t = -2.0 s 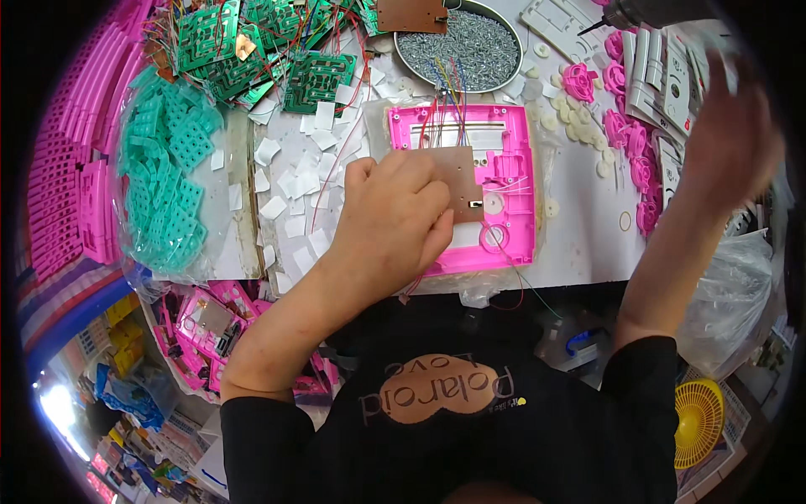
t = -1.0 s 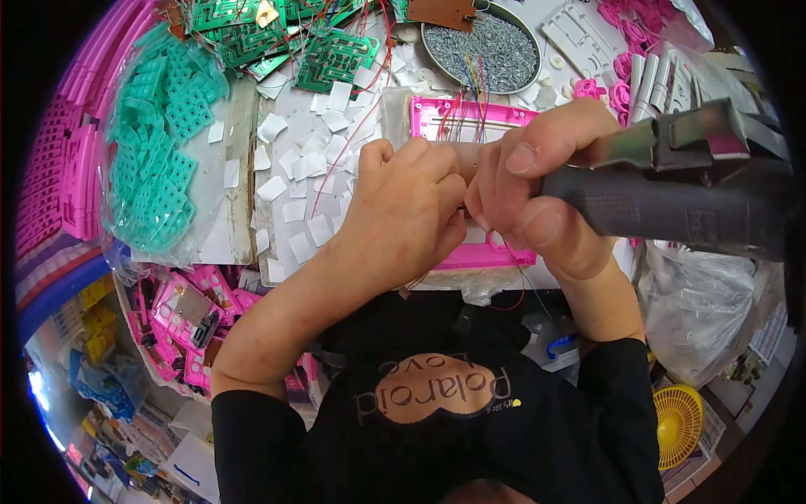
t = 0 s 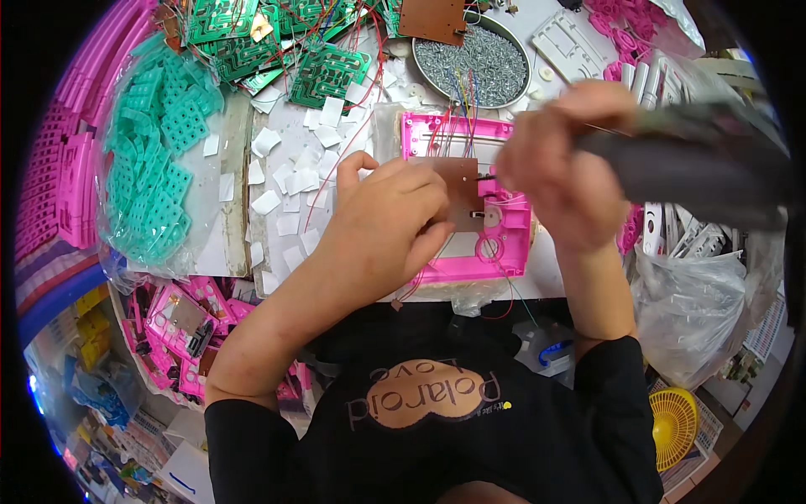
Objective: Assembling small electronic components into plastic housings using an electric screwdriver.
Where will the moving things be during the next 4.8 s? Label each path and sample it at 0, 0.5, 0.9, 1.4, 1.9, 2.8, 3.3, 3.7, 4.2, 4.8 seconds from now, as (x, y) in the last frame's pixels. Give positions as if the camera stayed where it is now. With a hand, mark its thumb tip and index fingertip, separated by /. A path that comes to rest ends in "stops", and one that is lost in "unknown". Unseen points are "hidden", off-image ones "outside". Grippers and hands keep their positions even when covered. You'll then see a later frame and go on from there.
dark gray electric screwdriver: (667, 161) (683, 216) (649, 229) (622, 275) (661, 242) (619, 136) (613, 130) (677, 100) hidden hidden
tiny brown circuit board with red wires: (395, 305) (395, 305) (395, 305) (395, 305) (395, 305) hidden hidden hidden (432, 261) (429, 250)
left hand: (438, 226)/(437, 219) (464, 206)/(465, 196) (452, 43)/(439, 44) (438, 113)/(430, 99) (440, 232)/(435, 224) (365, 218)/(350, 219) (392, 238)/(385, 217) (427, 275)/(438, 268) (421, 267)/(426, 248) (422, 264)/(425, 250)
right hand: (573, 170)/(552, 105) (660, 246)/(622, 139) (557, 263)/(539, 174) (447, 282)/(475, 230) (604, 329)/(563, 194) (424, 163)/(436, 116) (388, 167)/(414, 136) (582, 141)/(595, 75) (450, 254)/(448, 242) (451, 252)/(455, 242)

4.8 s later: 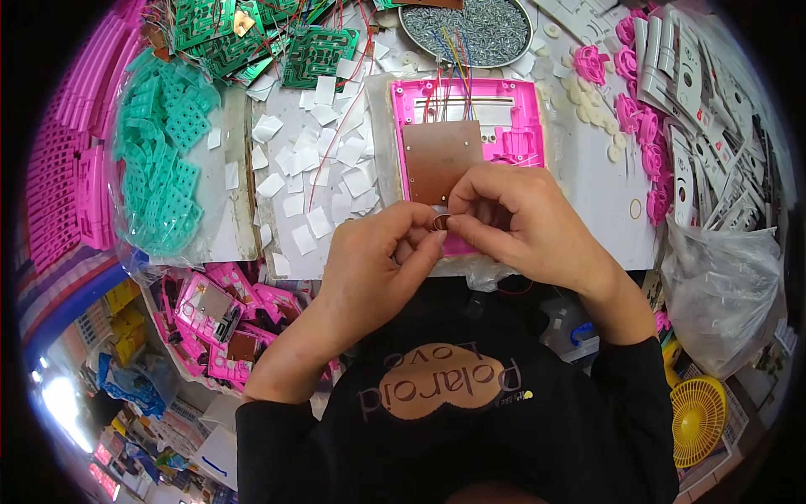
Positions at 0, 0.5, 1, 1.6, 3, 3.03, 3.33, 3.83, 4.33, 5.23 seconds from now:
tiny brown circuit board with red wires: (440, 224) (443, 215) (450, 214) (457, 212) (433, 219) stops
left hand: (432, 238)/(434, 224) (426, 241)/(422, 224) (440, 227)/(443, 216) (440, 225)/(444, 213) (404, 159)/(391, 135) (389, 157)/(370, 131) (379, 234)/(365, 224) (442, 208)/(438, 196) (437, 235)/(445, 223) (432, 236)/(435, 229)
right hand: (459, 224)/(463, 214) (460, 217)/(462, 208) (463, 233)/(456, 208) (465, 224)/(466, 207) (480, 250)/(441, 220) (478, 248)/(439, 216) (474, 254)/(444, 207) (479, 261)/(449, 225) (522, 245)/(521, 228) (534, 258)/(530, 242)

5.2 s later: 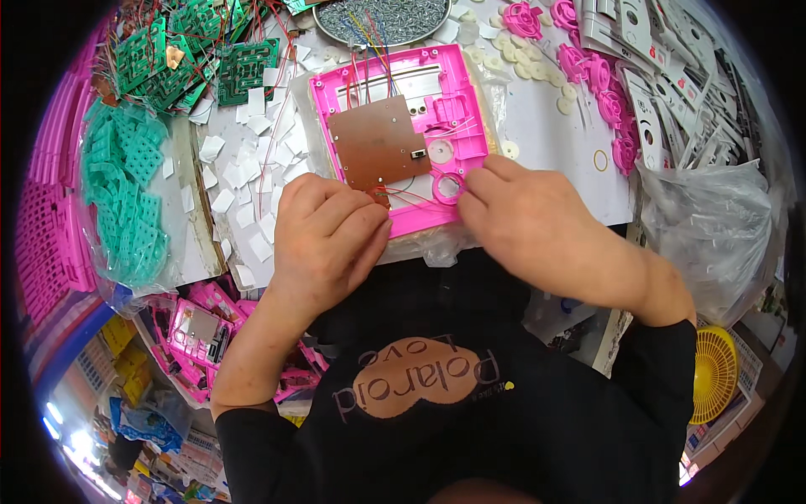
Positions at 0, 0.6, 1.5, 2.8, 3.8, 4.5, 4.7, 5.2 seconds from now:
small black switch with thin wires: hidden (487, 206) hidden (471, 209) stops
left hand: (381, 222)/(379, 214) (433, 252)/(470, 210) (442, 252)/(472, 214) (388, 86)/(391, 76) (419, 121)/(414, 121) (421, 98)/(400, 98) (420, 87)/(401, 86) (408, 89)/(393, 88)
right hand: (491, 227)/(483, 211) (489, 209)/(493, 200) (395, 80)/(420, 74) (436, 109)/(431, 95) (449, 141)/(453, 132) (437, 117)/(437, 101) stops

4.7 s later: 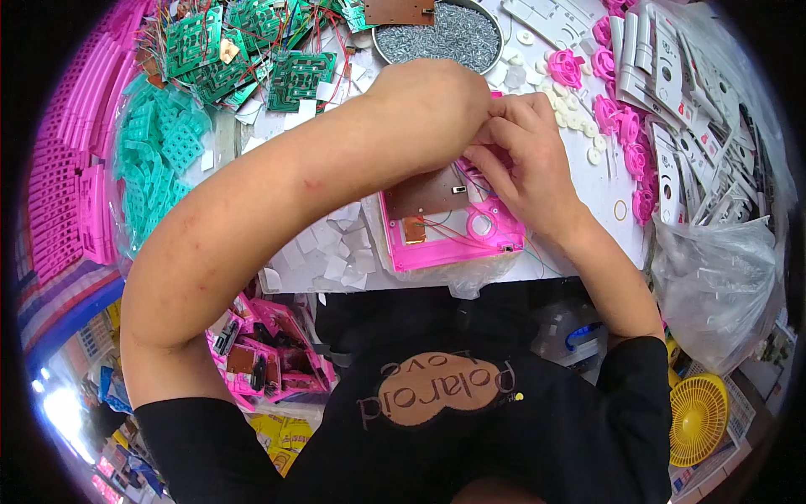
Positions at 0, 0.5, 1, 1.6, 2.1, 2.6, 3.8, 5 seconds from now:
small component with blue and yellow wires: hidden hidden hidden hidden (436, 89) (449, 117) (431, 149) (430, 156)
left hand: (466, 124)/(448, 120) (454, 125)/(440, 121) (457, 139)/(450, 133) (468, 129)/(467, 119) (406, 238)/(425, 203) (429, 122)/(424, 113) (418, 157)/(419, 152) (413, 160)/(421, 154)
right hand: (471, 151)/(478, 137) (473, 155)/(478, 143) (491, 188)/(481, 170) (479, 183)/(467, 148) (472, 118)/(465, 88) (451, 126)/(455, 110) (502, 137)/(486, 84) (563, 257)/(515, 134)

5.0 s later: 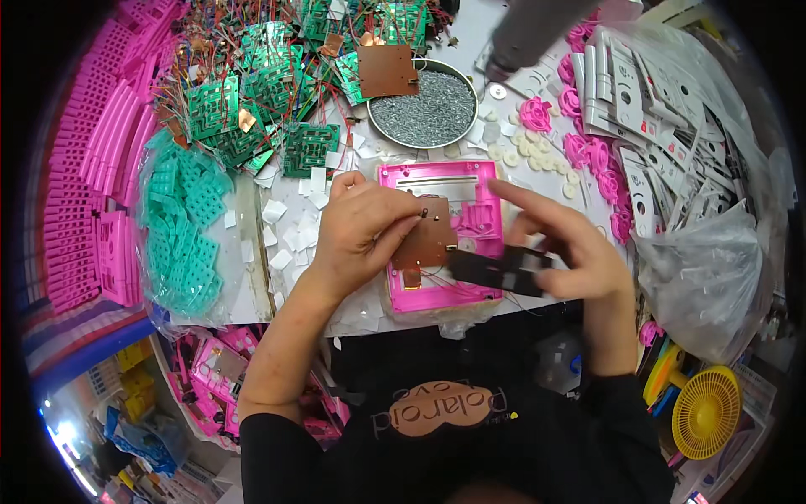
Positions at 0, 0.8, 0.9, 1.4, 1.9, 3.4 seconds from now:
long black plastic bracket: (500, 271) (435, 208) (438, 207) (439, 214) (452, 217) (444, 206)
small component with blue and yellow wires: (424, 213) (417, 205) (419, 196) (430, 189) hidden hidden
left hand: (411, 217)/(417, 212) (396, 206)/(401, 195) (396, 202)/(400, 190) (409, 196)/(409, 186) (407, 222)/(423, 204) (433, 108)/(416, 107)
right hand: (544, 284)/(493, 186) (461, 231)/(447, 184) (467, 222)/(452, 182) (468, 225)/(453, 191) (470, 230)/(445, 198) (656, 104)/(648, 60)

